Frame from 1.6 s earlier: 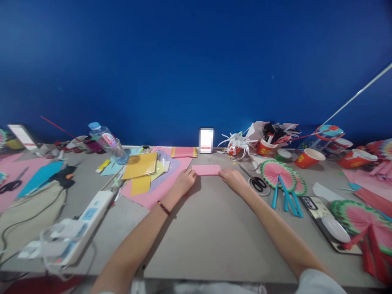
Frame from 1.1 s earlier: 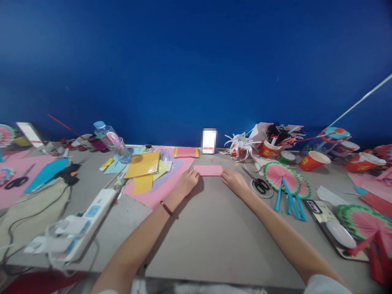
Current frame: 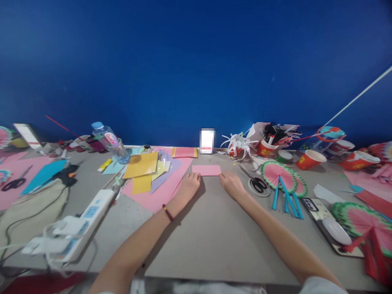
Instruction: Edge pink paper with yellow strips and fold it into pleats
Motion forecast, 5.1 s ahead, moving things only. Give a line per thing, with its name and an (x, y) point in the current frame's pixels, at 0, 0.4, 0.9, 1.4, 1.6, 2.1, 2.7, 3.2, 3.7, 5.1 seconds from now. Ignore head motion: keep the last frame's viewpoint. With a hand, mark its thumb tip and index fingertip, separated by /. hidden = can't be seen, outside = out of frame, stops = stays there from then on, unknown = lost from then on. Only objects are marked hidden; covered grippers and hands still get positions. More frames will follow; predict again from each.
pink paper with yellow edges: (206, 170) (206, 170) (207, 170) (207, 170) (207, 170) (208, 172) (209, 171) (211, 174) (211, 172) (213, 181)
left hand: (195, 180)/(198, 177) (202, 187)/(202, 179) (206, 189)/(205, 177) (199, 176)/(201, 175) (198, 176)/(199, 178) (202, 175)/(202, 174) (208, 171)/(212, 167) (207, 173)/(212, 169) (207, 173)/(212, 171) (209, 174)/(212, 173)
right hand: (222, 179)/(220, 179) (215, 184)/(215, 176) (212, 187)/(210, 176) (217, 178)/(215, 175) (218, 176)/(216, 174) (217, 170)/(216, 172) (214, 169)/(212, 170) (215, 172)/(215, 175) (216, 172)/(214, 174) (214, 173)/(214, 170)

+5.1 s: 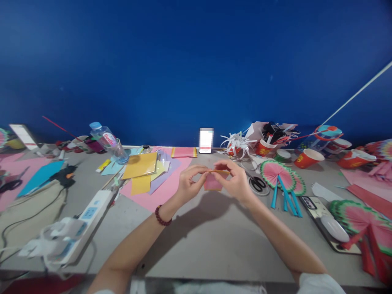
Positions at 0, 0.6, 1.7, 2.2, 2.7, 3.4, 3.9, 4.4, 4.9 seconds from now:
pink paper with yellow edges: (213, 180) (213, 184) (212, 192) (212, 189) (212, 191) (213, 186) stops
left hand: (208, 174)/(212, 173) (211, 174)/(213, 175) (215, 178)/(212, 185) (216, 181)/(216, 185) (215, 180)/(210, 189) (213, 181)/(214, 185) (211, 181)/(208, 189) stops
right hand: (214, 172)/(213, 169) (215, 169)/(216, 170) (215, 169)/(217, 171) (216, 174)/(218, 175) (216, 173)/(220, 175) (218, 174)/(220, 177) (218, 174)/(219, 177) (216, 176)/(218, 179) (215, 177)/(216, 180)

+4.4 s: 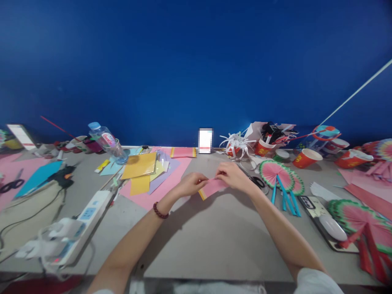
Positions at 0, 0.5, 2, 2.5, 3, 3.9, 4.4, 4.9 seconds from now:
pink paper with yellow edges: (213, 186) (213, 187) (212, 178) (209, 176) (207, 178) (208, 178) (205, 183) (204, 166)
left hand: (209, 181)/(208, 187) (208, 183)/(208, 188) (208, 173)/(207, 171) (209, 174)/(211, 173) (209, 177)/(211, 177) (210, 178)/(210, 177) (204, 170)/(207, 166) (213, 184)/(208, 176)
right hand: (215, 175)/(217, 179) (214, 176)/(215, 180) (213, 170)/(215, 173) (211, 171)/(211, 173) (211, 172)/(210, 174) (211, 173)/(209, 176) (209, 174)/(209, 174) (212, 166)/(215, 169)

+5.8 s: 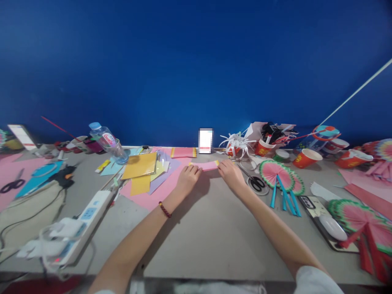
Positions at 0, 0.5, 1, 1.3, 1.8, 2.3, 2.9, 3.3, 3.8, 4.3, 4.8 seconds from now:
left hand: (198, 174)/(202, 171) (193, 176)/(195, 178) (193, 172)/(195, 175) (195, 173)/(196, 175) (194, 173)/(195, 174) (194, 175)/(195, 176) (191, 176)/(192, 178) (191, 177)/(193, 179) (194, 183)/(197, 178) (201, 188)/(199, 177) (204, 189)/(204, 177)
right hand: (220, 168)/(219, 171) (218, 175)/(216, 176) (217, 172)/(215, 174) (217, 172)/(215, 173) (218, 174)/(216, 175) (219, 175)/(218, 176) (220, 176)/(219, 176) (221, 177)/(219, 178) (218, 181)/(215, 176) (211, 185)/(209, 174) (211, 185)/(207, 175)

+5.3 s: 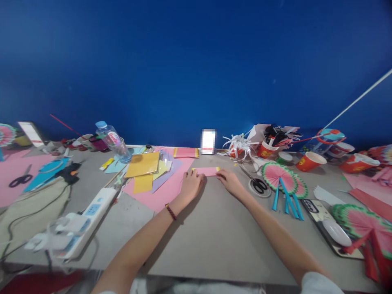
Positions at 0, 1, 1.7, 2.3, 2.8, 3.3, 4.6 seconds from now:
pink paper with yellow edges: (206, 171) (211, 177) (215, 179) (217, 179) (218, 177) (218, 179) (212, 189)
left hand: (202, 179)/(204, 177) (214, 174)/(217, 172) (212, 174)/(216, 173) (212, 177)/(217, 176) (211, 177)/(219, 176) (213, 179)/(220, 176) (217, 177)/(217, 179)
right hand: (220, 176)/(216, 175) (217, 173)/(221, 173) (221, 174)/(219, 173) (222, 177)/(220, 178) (222, 178)/(221, 180) (224, 178)/(222, 180) (220, 170)/(221, 169)

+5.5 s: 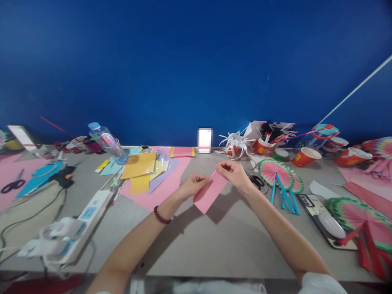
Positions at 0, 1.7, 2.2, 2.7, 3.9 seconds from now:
pink paper with yellow edges: (211, 190) (212, 184) stops
left hand: (214, 180)/(212, 188) (210, 184)/(211, 187) (207, 183)/(209, 188) (208, 183)/(212, 179) (210, 176)/(209, 171)
right hand: (216, 168)/(216, 169) (220, 175)/(220, 178) (221, 175)/(220, 178) (216, 177)/(217, 182) (212, 174)/(214, 179)

